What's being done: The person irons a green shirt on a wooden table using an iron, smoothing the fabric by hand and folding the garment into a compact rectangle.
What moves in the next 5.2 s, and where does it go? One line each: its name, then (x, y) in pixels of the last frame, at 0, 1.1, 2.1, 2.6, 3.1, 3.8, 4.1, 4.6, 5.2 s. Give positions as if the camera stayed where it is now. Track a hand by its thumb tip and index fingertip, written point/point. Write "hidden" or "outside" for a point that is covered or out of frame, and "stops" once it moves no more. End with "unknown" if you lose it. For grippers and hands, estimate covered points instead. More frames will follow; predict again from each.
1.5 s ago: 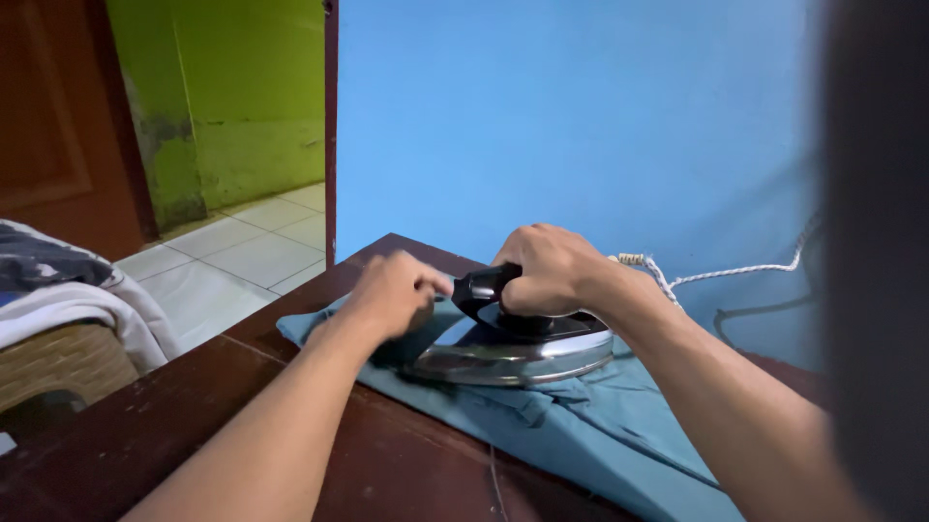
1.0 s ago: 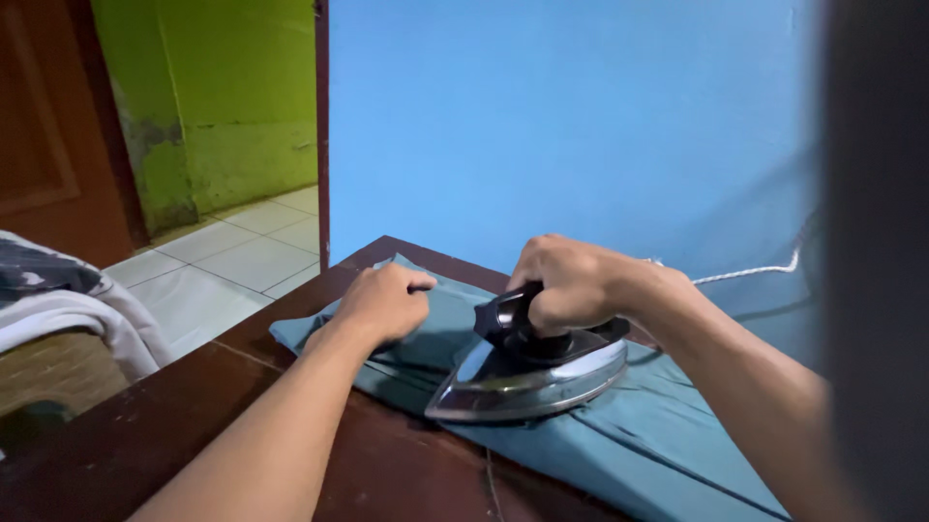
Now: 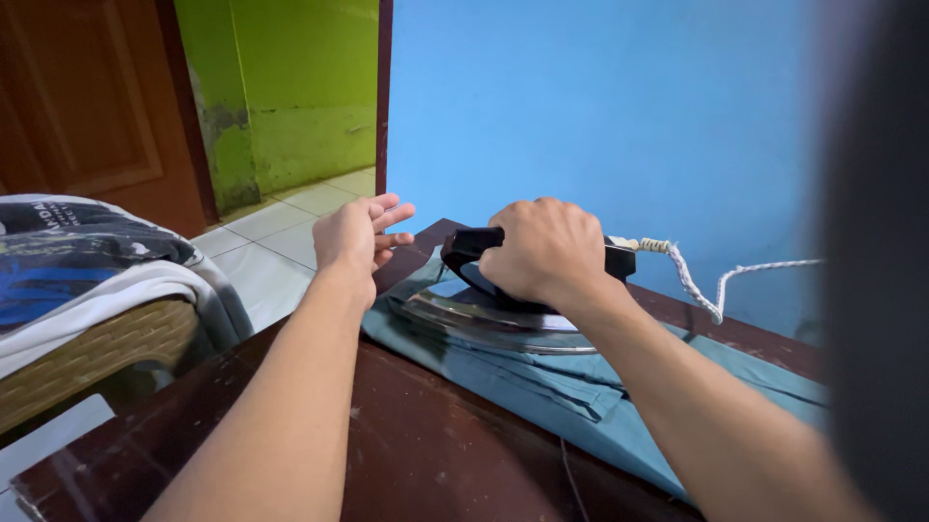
black and chrome clothes iron: (515, 302) (561, 297) (563, 282) (568, 281) (573, 286) (584, 295) (579, 282) (580, 298) (571, 300)
left hand: (376, 213)/(395, 200) (428, 221)/(450, 212) (467, 260)/(451, 227) (464, 263)/(465, 266) (465, 264)/(457, 269) (451, 223)/(449, 236) (447, 227)/(427, 221) (444, 219)/(421, 217) (415, 214)/(412, 219)
right hand: (506, 257)/(494, 239) (521, 254)/(526, 231) (518, 228)/(530, 207) (524, 230)/(535, 216) (526, 230)/(542, 222) (541, 241)/(546, 238) (546, 223)/(559, 216) (529, 241)/(544, 248) (529, 239)/(546, 247)

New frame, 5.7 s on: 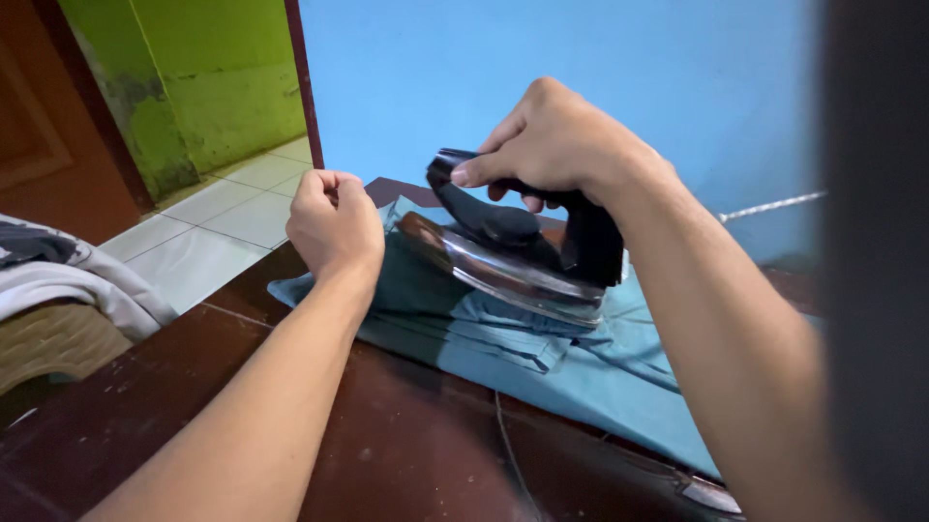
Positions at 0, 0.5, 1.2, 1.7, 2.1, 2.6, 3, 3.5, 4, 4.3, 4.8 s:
black and chrome clothes iron: (511, 246) (503, 254) (495, 248) (497, 251) (498, 249) (498, 250) (496, 251) (495, 253) (492, 256) (507, 251) (566, 252)
left hand: (347, 182)/(353, 191) (346, 185)/(358, 194) (345, 183)/(355, 190) (347, 182)/(358, 188) (347, 182)/(359, 189) (348, 183)/(361, 190) (348, 186)/(358, 192) (347, 187)/(358, 194) (340, 185)/(350, 194) (350, 174)/(358, 183) (454, 248)/(426, 199)
right hand: (462, 178)/(483, 181) (448, 195)/(469, 200) (436, 190)/(465, 207) (439, 196)/(466, 209) (438, 195)/(463, 205) (438, 196)/(460, 199) (438, 196)/(462, 207) (437, 199)/(462, 213) (432, 209)/(449, 209) (450, 195)/(475, 211) (518, 186)/(545, 195)

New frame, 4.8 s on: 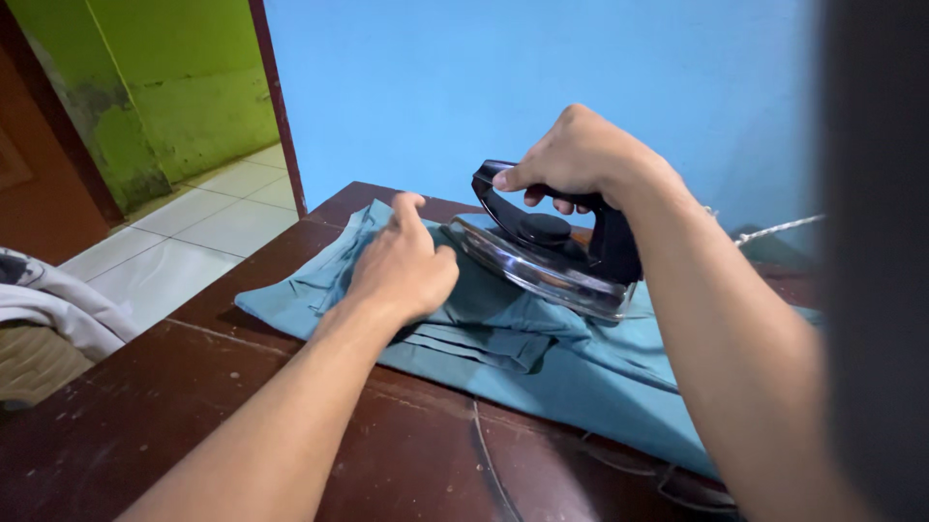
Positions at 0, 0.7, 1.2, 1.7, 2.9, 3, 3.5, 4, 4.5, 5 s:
black and chrome clothes iron: (549, 249) (540, 250) (565, 257) (565, 252) (571, 256) (571, 257) (571, 257) (574, 259) (573, 252) (775, 300)
left hand: (438, 250)/(409, 202) (453, 267)/(419, 229) (457, 266)/(437, 235) (514, 288)/(452, 236) (435, 256)/(398, 222) (431, 254)/(394, 222) (453, 258)/(399, 222) (454, 259)/(407, 215) (495, 267)/(448, 230) (652, 278)/(600, 235)
right hand: (499, 186)/(525, 194) (495, 190)/(517, 193) (526, 195)/(542, 199) (525, 191)/(546, 196) (524, 200)/(538, 207) (520, 197)/(538, 206) (528, 195)/(545, 199) (528, 193)/(545, 201) (530, 186)/(546, 197) (712, 213)/(753, 237)

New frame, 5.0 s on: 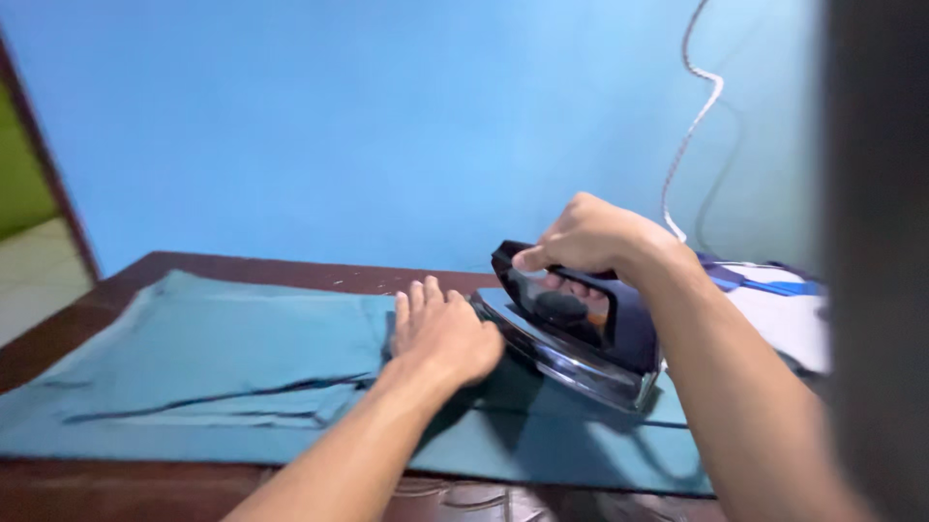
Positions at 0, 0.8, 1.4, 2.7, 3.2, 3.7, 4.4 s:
black and chrome clothes iron: (573, 331) (682, 336) (674, 327) (669, 326) (661, 332) (645, 329) (642, 332)
right hand: (517, 264)/(549, 281) (627, 268)/(660, 286) (627, 262)/(655, 283) (624, 263)/(653, 284) (617, 269)/(647, 286) (586, 265)/(621, 288) (586, 272)/(609, 289)

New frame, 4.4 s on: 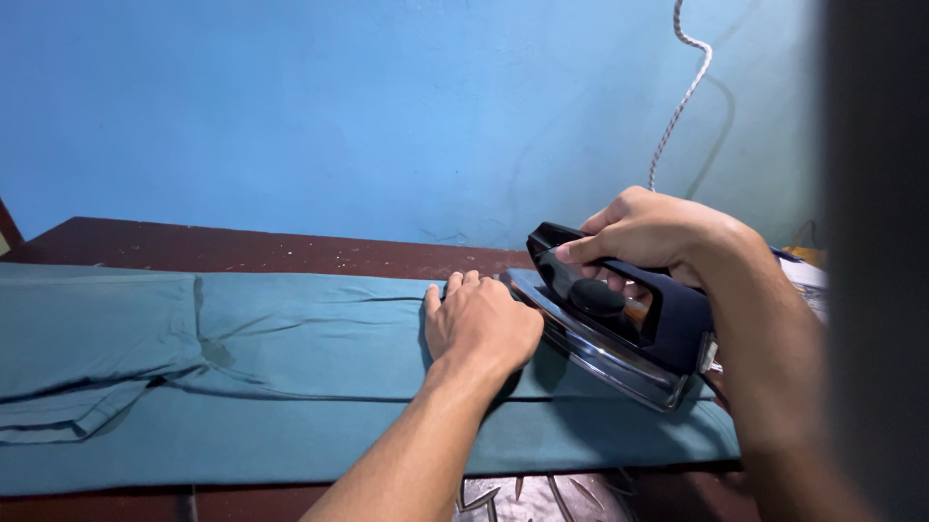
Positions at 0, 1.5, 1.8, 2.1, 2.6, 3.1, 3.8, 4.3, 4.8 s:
black and chrome clothes iron: (611, 319) (610, 318) (609, 320) (645, 328) (660, 322) (678, 312) (688, 318) (720, 307) (720, 307)
left hand: (519, 304)/(492, 293) (517, 311)/(484, 285) (517, 311)/(485, 285) (514, 310)/(490, 291) (517, 309)/(485, 275) (512, 313)/(476, 271) (487, 317)/(457, 278) (462, 314)/(439, 275) unknown
right hand: (554, 253)/(578, 272) (553, 255)/(576, 274) (557, 260)/(587, 278) (601, 260)/(619, 281) (622, 257)/(638, 272) (648, 245)/(662, 256) (659, 254)/(680, 265) (568, 284)/(597, 293) (539, 304)/(590, 322)

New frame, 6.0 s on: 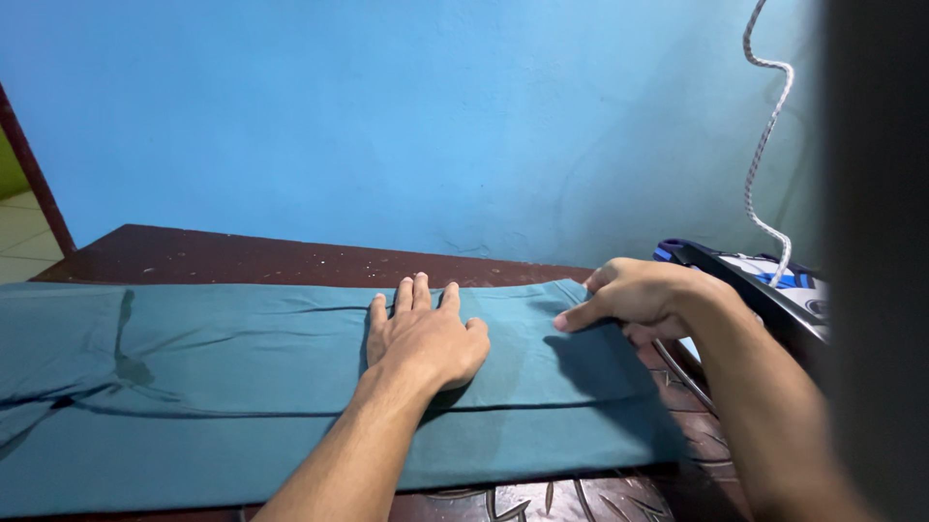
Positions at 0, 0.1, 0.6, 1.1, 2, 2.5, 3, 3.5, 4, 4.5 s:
teal green shirt: (215, 391) (213, 391) (279, 381) (312, 393) (310, 382) (310, 382) (363, 385) (361, 394) (344, 391) (339, 387)
right hand: (559, 325)/(588, 303) (565, 321)/(578, 289) (629, 278)/(646, 223) (584, 226)/(595, 191) (435, 314)/(468, 256) (401, 364)/(432, 304) (545, 336)/(531, 310) (519, 336)/(511, 294) (457, 328)/(481, 289) (433, 337)/(466, 301)

